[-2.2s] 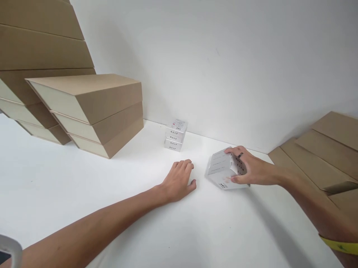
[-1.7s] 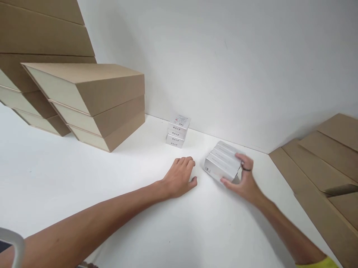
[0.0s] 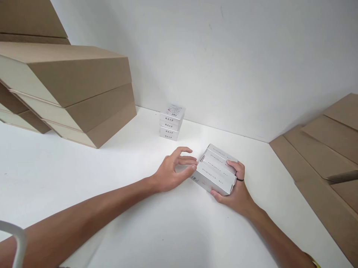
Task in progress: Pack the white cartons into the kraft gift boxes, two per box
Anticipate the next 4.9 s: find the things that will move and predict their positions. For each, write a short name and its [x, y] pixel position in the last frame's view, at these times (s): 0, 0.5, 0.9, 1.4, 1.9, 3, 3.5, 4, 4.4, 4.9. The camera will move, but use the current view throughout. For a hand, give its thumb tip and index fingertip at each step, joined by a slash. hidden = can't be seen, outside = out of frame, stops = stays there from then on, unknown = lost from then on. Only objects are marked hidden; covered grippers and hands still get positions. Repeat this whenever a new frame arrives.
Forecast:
small white carton: [222, 156] [220, 155] [221, 154] [218, 157] [214, 167] [212, 165] stops
small white carton: [219, 164] [218, 163] [219, 161] [217, 166] [213, 180] [210, 176] [211, 176] stops
small white carton: [216, 171] [217, 171] [217, 169] [215, 177] [213, 195] [211, 189] [211, 189] [210, 185] stops
small white carton: [212, 180] [214, 181] [215, 179] [213, 190] [211, 212] [212, 205] [211, 205] [211, 201] [211, 201] [212, 197]
left hand: [198, 167]/[193, 154] [199, 175]/[202, 168] [196, 176]/[203, 170] [196, 204]/[201, 161] [194, 218]/[202, 157] [198, 218]/[209, 163] [196, 217]/[212, 169] [197, 215]/[207, 157] [195, 213]/[202, 154] [197, 211]/[202, 158]
right hand: [213, 190]/[228, 163] [211, 191]/[226, 161] [211, 191]/[225, 162] [210, 200]/[227, 165] [208, 214]/[229, 181] [209, 219]/[223, 166] [209, 218]/[224, 167] [208, 215]/[222, 163] [208, 218]/[224, 167] [210, 214]/[220, 166]

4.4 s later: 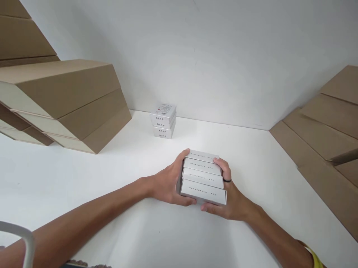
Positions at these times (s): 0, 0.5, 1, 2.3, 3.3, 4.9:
small white carton: [203, 157] [203, 157] [196, 139] [116, 136] [137, 109] hidden
small white carton: [202, 167] [203, 166] [195, 151] [116, 144] [140, 120] hidden
small white carton: [202, 178] [203, 176] [193, 164] [115, 152] [142, 128] hidden
small white carton: [204, 193] [204, 190] [191, 178] [116, 161] [143, 134] hidden
left hand: [190, 206]/[192, 149] [191, 204]/[193, 153] [197, 180]/[207, 140] [117, 157]/[134, 132] [148, 139]/[130, 109] unknown
right hand: [202, 210]/[214, 159] [202, 206]/[211, 158] [225, 191]/[233, 149] [212, 183]/[219, 155] [209, 185]/[218, 156] [207, 186]/[214, 160]

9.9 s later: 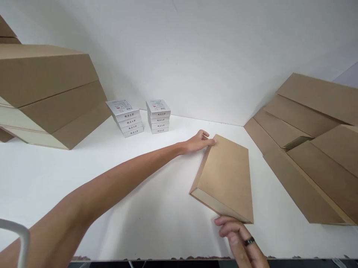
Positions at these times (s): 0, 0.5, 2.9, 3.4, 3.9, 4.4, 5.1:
small white carton: [124, 110] [124, 110] [125, 109] [216, 172] [200, 197] [201, 192] [201, 192]
kraft gift box with hinged lid: [224, 179] [241, 176] [229, 188] stops
left hand: [218, 143]/[210, 136] [212, 147]/[211, 145] [133, 115]/[115, 105] [217, 181]/[225, 163] [231, 205]/[218, 194] [163, 122]/[157, 113] [129, 127]/[103, 119]

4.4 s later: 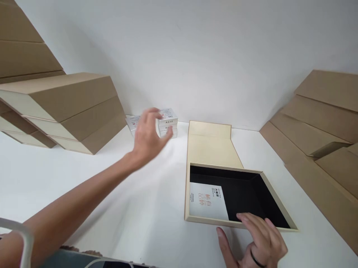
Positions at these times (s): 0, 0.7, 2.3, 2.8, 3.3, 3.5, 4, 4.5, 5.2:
small white carton: [133, 123] [133, 128] [213, 207] [205, 205] stops
small white carton: [134, 131] [134, 131] [134, 131] [137, 130] [110, 116] [237, 163] [249, 215] stops
left hand: [169, 130]/[163, 122] [141, 134]/[119, 128] [228, 242]/[227, 193] [149, 133]/[130, 126] [117, 104]/[123, 104] [252, 186]/[240, 139] [292, 233]/[260, 189] [254, 203]/[235, 191] [153, 137]/[137, 131]
right hand: [221, 225]/[241, 218] [222, 220]/[237, 219] [230, 221]/[244, 225] unknown

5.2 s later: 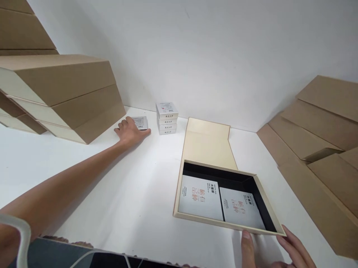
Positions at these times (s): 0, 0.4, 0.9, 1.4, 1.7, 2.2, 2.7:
small white carton: [139, 124] [140, 134] [151, 146] [244, 184] [250, 204] [239, 213] [237, 213]
left hand: [151, 131]/[134, 123] [143, 144]/[136, 115] [140, 154]/[143, 133] [234, 208]/[227, 171] [242, 235]/[227, 195] [204, 225]/[211, 198] [206, 237]/[216, 200]
right hand: [246, 228]/[262, 265] [242, 227]/[261, 266] [241, 227]/[264, 252] [250, 232]/[286, 239] [271, 238]/[298, 229] [231, 238]/[221, 206] [234, 236]/[225, 211]

